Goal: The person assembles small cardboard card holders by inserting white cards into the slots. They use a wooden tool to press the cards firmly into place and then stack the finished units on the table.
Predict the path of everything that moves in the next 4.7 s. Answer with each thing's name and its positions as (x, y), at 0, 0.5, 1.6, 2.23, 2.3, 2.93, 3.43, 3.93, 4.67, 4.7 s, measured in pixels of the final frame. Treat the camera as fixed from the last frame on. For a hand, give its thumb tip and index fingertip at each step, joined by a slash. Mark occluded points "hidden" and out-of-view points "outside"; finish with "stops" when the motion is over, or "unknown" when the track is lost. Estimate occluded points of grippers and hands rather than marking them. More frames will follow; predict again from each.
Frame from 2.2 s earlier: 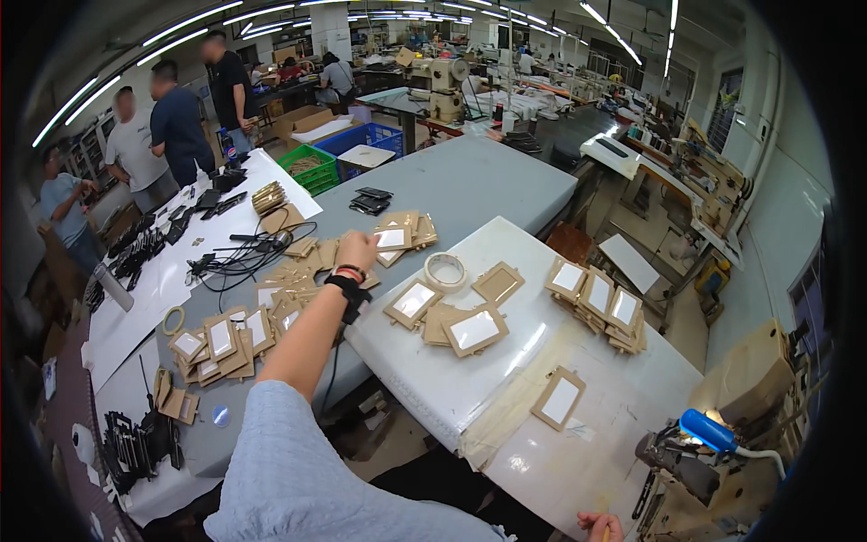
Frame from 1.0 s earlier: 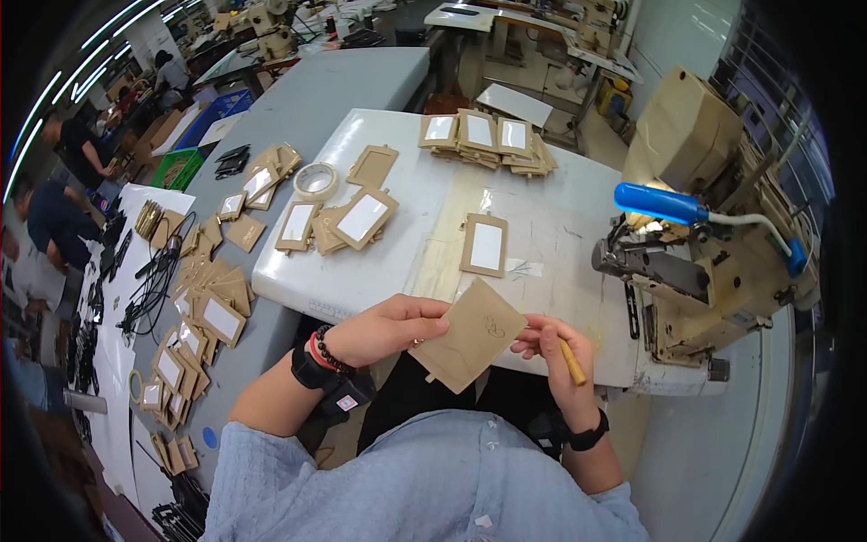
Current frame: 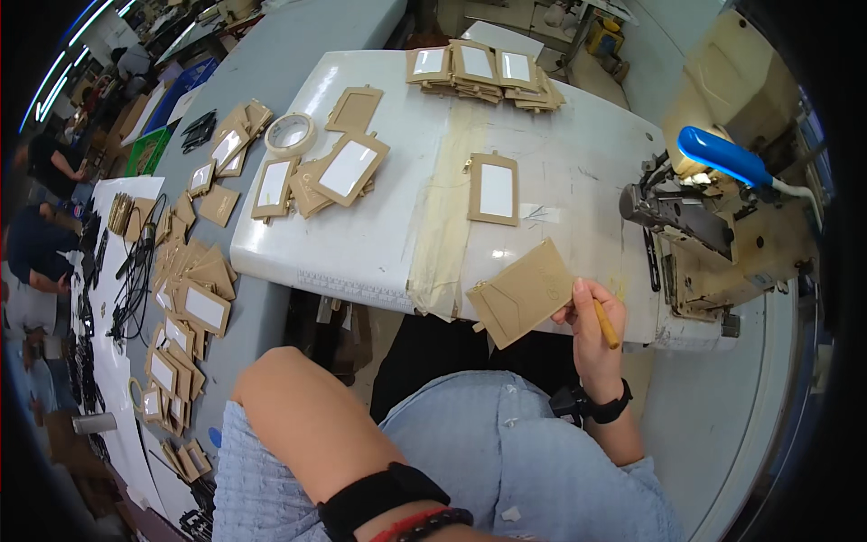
tan card holder with white window: (523, 293) (519, 290) (539, 279) (530, 285) (526, 288) (505, 261) (489, 281) (495, 299) (508, 304) (509, 300)
wooden-handled awl: (606, 322) (603, 324) (615, 322) (610, 331) (608, 334) (531, 370) (609, 317) (597, 347) (594, 317) (592, 313)
right hand: (581, 282)/(557, 292) (582, 281)/(559, 287) (595, 282)/(573, 284) (590, 289)/(568, 287) (588, 291)/(566, 288) (521, 321)/(527, 295) (578, 272)/(566, 263) (553, 305)/(563, 277) (545, 295)/(553, 286) (546, 292)/(550, 283)

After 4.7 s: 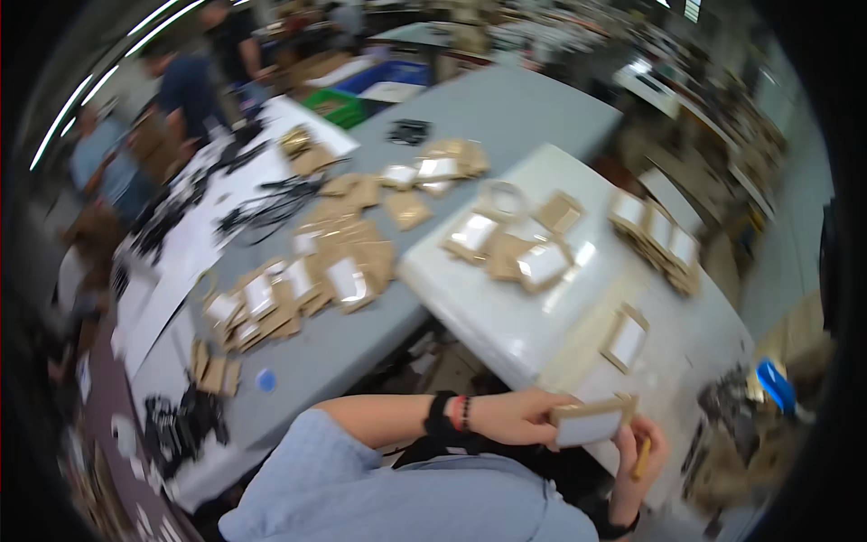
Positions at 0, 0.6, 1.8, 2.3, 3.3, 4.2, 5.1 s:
tan card holder with white window: (591, 423) (188, 363) (195, 374) stops
tan card holder with white window: (406, 209) (406, 209) (403, 212) (396, 208) (638, 403) (627, 396) (610, 394)
wooden-handled awl: (642, 457) (666, 423) (671, 471) (666, 467) (656, 453) (628, 445) (659, 468)
left hand: (549, 435)/(579, 415) (204, 372)/(200, 366) (414, 230)/(393, 211) (373, 206)/(382, 208) (618, 391)/(626, 395) (601, 420)/(617, 385) (585, 412)/(595, 373)
right hand: (621, 428)/(626, 423) (651, 400)/(649, 387) (668, 444)/(665, 436) (660, 437)/(658, 429) (656, 419)/(658, 410) (629, 417)/(638, 424) (656, 453)/(666, 455)

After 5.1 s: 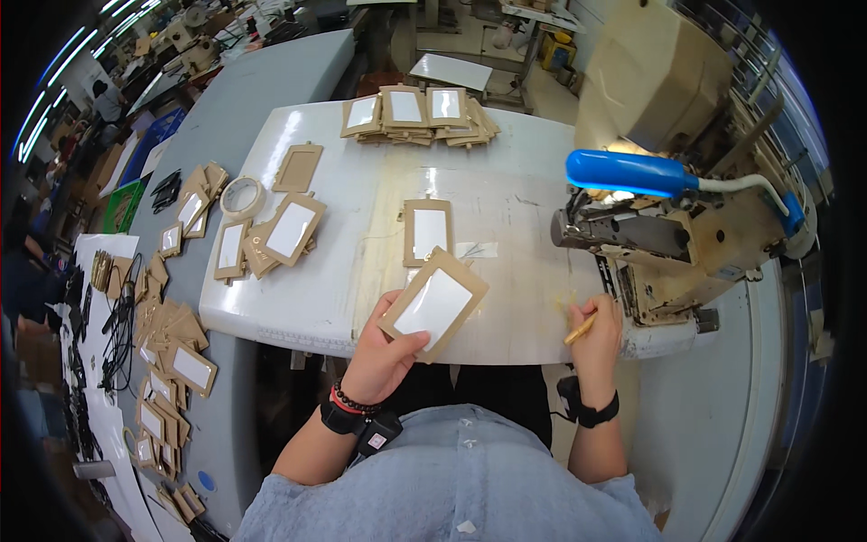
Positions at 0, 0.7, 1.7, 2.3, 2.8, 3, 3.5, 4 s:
tan card holder with white window: (433, 305) (423, 339) (423, 345) (426, 345) (427, 344) (428, 345) (431, 359) (425, 350)
wooden-handled awl: (581, 328) (529, 357) (544, 345) (549, 346) (538, 333) (538, 332) (542, 353) (554, 341)
left hand: (426, 336)/(416, 289) (433, 344)/(431, 308) (438, 348)/(438, 314) (443, 345)/(443, 317) (443, 345)/(440, 314) (450, 355)/(443, 315) (456, 368)/(452, 328) (452, 356)/(448, 320)
right hand: (568, 315)/(580, 312) (499, 322)/(496, 311) (504, 335)/(480, 338) (507, 334)/(485, 342) (501, 323)/(486, 337) (501, 316)/(485, 341) (497, 342)/(482, 369) (515, 324)/(496, 348)

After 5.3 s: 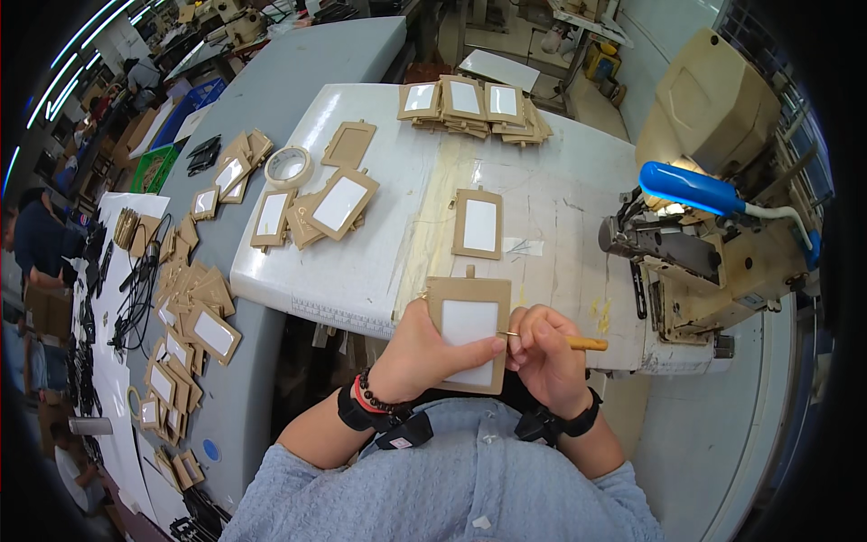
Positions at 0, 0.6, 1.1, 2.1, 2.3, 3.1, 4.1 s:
tan card holder with white window: (469, 335) (474, 347) (479, 354) (470, 342) stops
wooden-handled awl: (578, 341) (590, 347) (593, 354) (595, 367) stops
left hand: (498, 347)/(490, 307) (498, 341)/(494, 315) (502, 341)/(493, 322) (492, 317)/(491, 305) (493, 318)/(490, 304) (499, 328)/(495, 315) (496, 326)/(493, 311)
right hand: (545, 322)/(529, 347) (547, 336)/(525, 364) (547, 351)/(532, 377) (546, 345)/(529, 364) (548, 342)/(531, 362) (553, 360)/(532, 379) (553, 354)/(532, 371)

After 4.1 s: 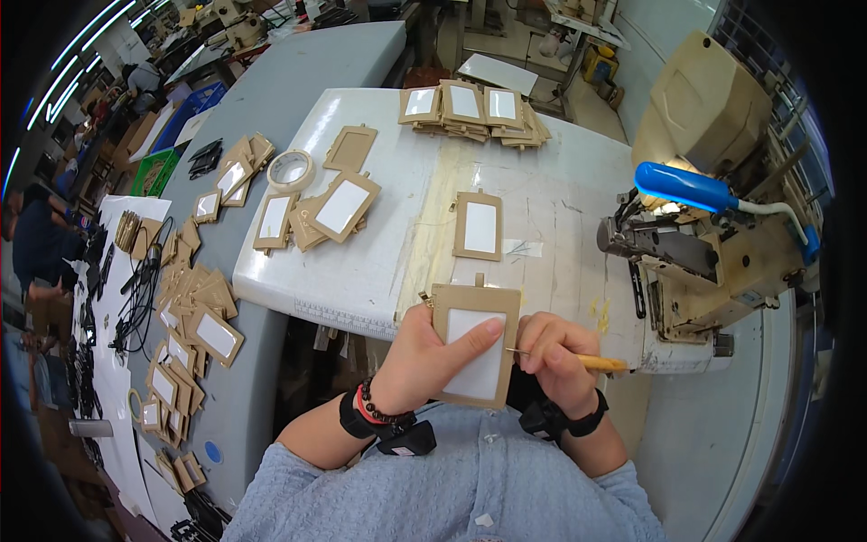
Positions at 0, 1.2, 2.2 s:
wooden-handled awl: (595, 362) (580, 375) (576, 369)
left hand: (497, 325)/(494, 310) (499, 329)/(494, 312) (492, 347)/(489, 311)
right hand: (554, 351)/(533, 369) (519, 361)/(525, 366) (522, 362)/(518, 351)

